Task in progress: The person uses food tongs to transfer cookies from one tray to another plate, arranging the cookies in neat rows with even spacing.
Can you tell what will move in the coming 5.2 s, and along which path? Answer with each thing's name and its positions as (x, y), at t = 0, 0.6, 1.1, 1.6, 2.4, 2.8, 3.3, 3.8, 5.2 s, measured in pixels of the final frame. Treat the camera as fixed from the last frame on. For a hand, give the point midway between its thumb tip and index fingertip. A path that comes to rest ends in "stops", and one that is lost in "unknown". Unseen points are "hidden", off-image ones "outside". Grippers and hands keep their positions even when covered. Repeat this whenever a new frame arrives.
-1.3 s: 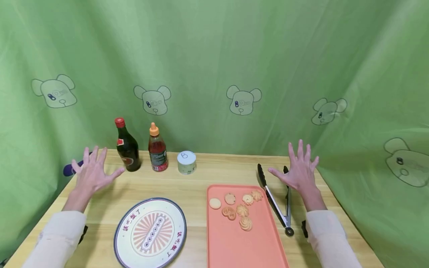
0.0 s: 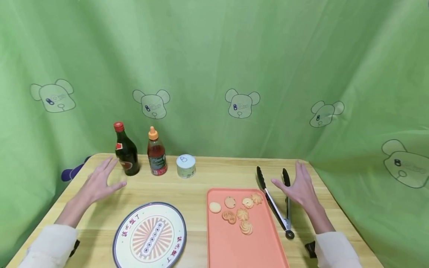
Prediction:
black-tipped metal tongs: (280, 203) (280, 203) (279, 201) (279, 200) (285, 181) (278, 179) (260, 185) (250, 197) (244, 206)
left hand: (134, 170) (145, 195) (145, 213) (146, 218) stops
right hand: (296, 169) (294, 192) (287, 207) (285, 206) (295, 183) (289, 178) (273, 185) (263, 198) (260, 206)

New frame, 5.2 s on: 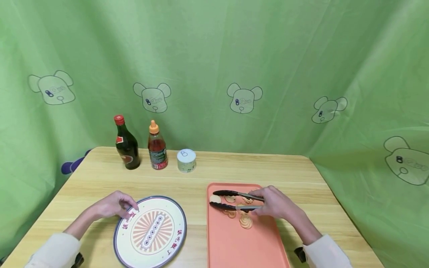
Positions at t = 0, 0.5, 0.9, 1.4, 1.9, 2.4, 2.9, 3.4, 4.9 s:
black-tipped metal tongs: (244, 202) (234, 194) (208, 194) (187, 202) (178, 207) (191, 203) (222, 197) (245, 207) (255, 208)
pale plain round cookie: (215, 199) (203, 192) (178, 195) (157, 205) (149, 212) stops
pretzel-shaped cookie: (229, 212) (229, 212) (229, 212) (229, 212) (229, 212) (229, 212) (229, 212) (229, 212) (226, 204)
right hand: (260, 202) (249, 195) (224, 194) (204, 200) (196, 206) (209, 201) (235, 196) (262, 205) (272, 207)

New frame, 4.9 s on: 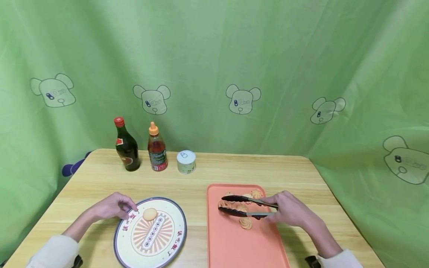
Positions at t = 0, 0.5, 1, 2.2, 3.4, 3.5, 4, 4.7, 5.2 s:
black-tipped metal tongs: (255, 208) (231, 199) (204, 201) (196, 208) (248, 201) (251, 201) (259, 204) (259, 201) (239, 195)
pretzel-shaped cookie: (226, 205) (203, 197) (177, 202) (164, 215) stops
round chocolate chip cookie: (230, 196) (230, 196) (230, 196) (230, 196) (230, 196) (230, 196) (230, 196) (228, 193) (210, 190)
right hand: (271, 208) (248, 200) (223, 202) (215, 206) (264, 200) (267, 200) (273, 204) (273, 201) (254, 195)

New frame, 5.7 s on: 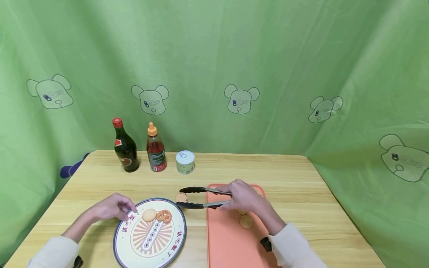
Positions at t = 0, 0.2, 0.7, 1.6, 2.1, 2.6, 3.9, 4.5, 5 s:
black-tipped metal tongs: (210, 198) (199, 200) (175, 209) (166, 222) (193, 212) (226, 206) (276, 228) stops
round chocolate chip cookie: (182, 198) (171, 201) (145, 215) (136, 230) stops
right hand: (228, 198) (218, 200) (195, 209) (186, 218) (214, 210) (244, 206) (293, 228) (296, 232) (295, 232)

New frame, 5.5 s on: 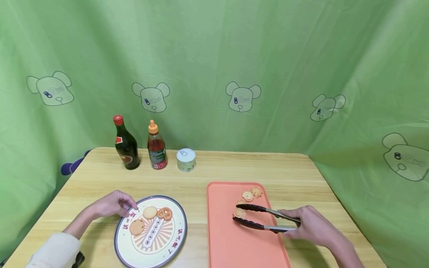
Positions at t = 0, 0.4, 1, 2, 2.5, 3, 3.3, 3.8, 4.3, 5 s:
black-tipped metal tongs: (272, 220) (254, 210) (213, 202) (181, 219) (192, 212) (229, 205) (250, 206) (267, 211) (272, 214) (268, 210)
swirled butter cookie: (239, 214) (222, 206) (183, 203) (153, 225) stops
right hand: (288, 221) (271, 210) (231, 202) (202, 215) (213, 210) (245, 205) (266, 206) (283, 211) (287, 216) (283, 212)

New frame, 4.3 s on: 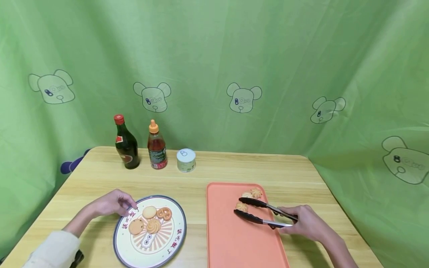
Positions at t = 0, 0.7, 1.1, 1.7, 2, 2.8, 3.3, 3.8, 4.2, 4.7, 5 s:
black-tipped metal tongs: (271, 215) (267, 212) (252, 206) (220, 206) (207, 212) (199, 221) (222, 210) (252, 207) (266, 207) (271, 208) (272, 209)
ridged flower-shaped cookie: (241, 208) (237, 203) (222, 199) (190, 205) (178, 214) (170, 226) stops
right hand: (286, 218) (283, 213) (269, 206) (238, 207) (226, 212) (220, 218) (240, 211) (268, 207) (281, 208) (286, 209) (288, 210)

